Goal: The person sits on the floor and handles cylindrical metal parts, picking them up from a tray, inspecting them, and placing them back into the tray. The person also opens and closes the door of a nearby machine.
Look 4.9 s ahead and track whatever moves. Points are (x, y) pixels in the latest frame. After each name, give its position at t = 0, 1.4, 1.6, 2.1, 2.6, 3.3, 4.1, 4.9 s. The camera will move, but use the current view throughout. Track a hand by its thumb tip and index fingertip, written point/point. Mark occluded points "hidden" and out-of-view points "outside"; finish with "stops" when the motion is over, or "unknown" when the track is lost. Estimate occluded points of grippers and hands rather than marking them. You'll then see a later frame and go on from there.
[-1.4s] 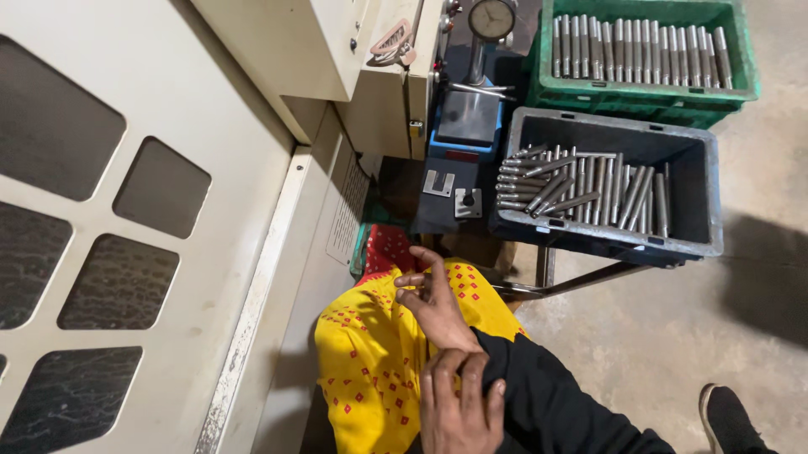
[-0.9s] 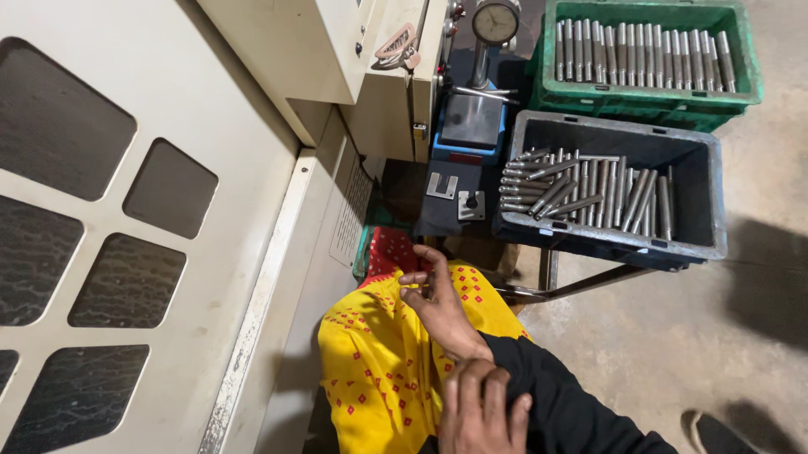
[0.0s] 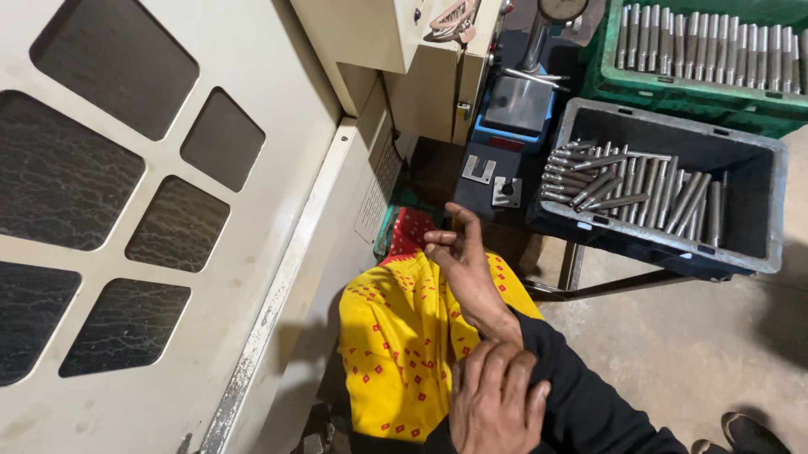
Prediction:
cylindrical steel rod: (619, 202) hidden hidden (601, 195) (612, 196) (604, 204) (316, 339) (280, 444)
cylindrical steel rod: (598, 194) hidden hidden hidden (620, 188) (611, 198) (311, 335) (281, 428)
left hand: (549, 384)/(531, 352) (314, 374)/(284, 324) (279, 366)/(270, 344) (284, 371)/(285, 354) (288, 368)/(286, 354) (287, 363)/(286, 355) (322, 365)/(323, 347) (262, 449)/(269, 422)
right hand: (432, 251)/(448, 211) (592, 190)/(588, 172) (589, 214)/(591, 178) (599, 196)/(597, 185) (643, 174)/(623, 183) (626, 192)/(616, 197) (326, 347)/(328, 345) (360, 393)/(330, 358)

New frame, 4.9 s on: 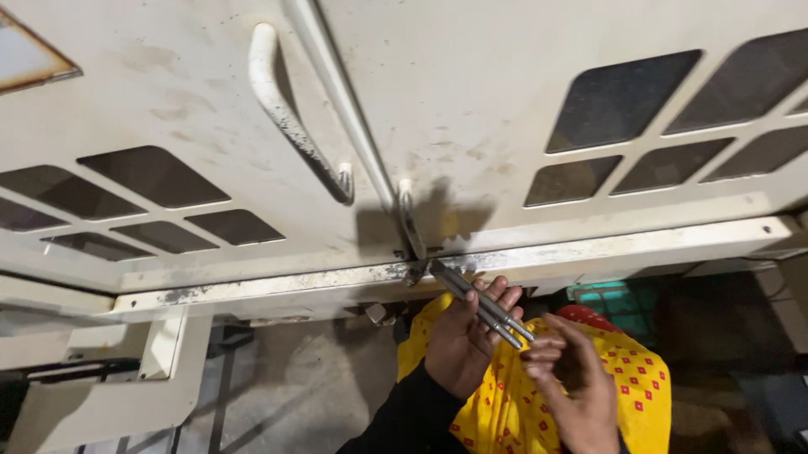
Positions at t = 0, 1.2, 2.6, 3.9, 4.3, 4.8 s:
cylindrical steel rod: (477, 309) (367, 256) (270, 207) (326, 190) (290, 188) (234, 205)
cylindrical steel rod: (490, 304) (370, 266) (506, 236) (457, 222) (461, 212) (477, 203)
white sliding machine door with white handle and two warning labels: (170, 132) (170, 132) (170, 132) (162, 122) (95, 122) (44, 140)
left hand: (468, 295)/(481, 288) (337, 245)/(352, 205) (298, 193)/(307, 171) (350, 171)/(357, 164) (312, 166)/(329, 162) (245, 171)/(264, 168)
right hand: (535, 361)/(551, 318) (371, 306)/(352, 258) (465, 224)/(452, 217) (442, 208)/(426, 230) (447, 191)/(432, 220) (462, 187)/(446, 214)

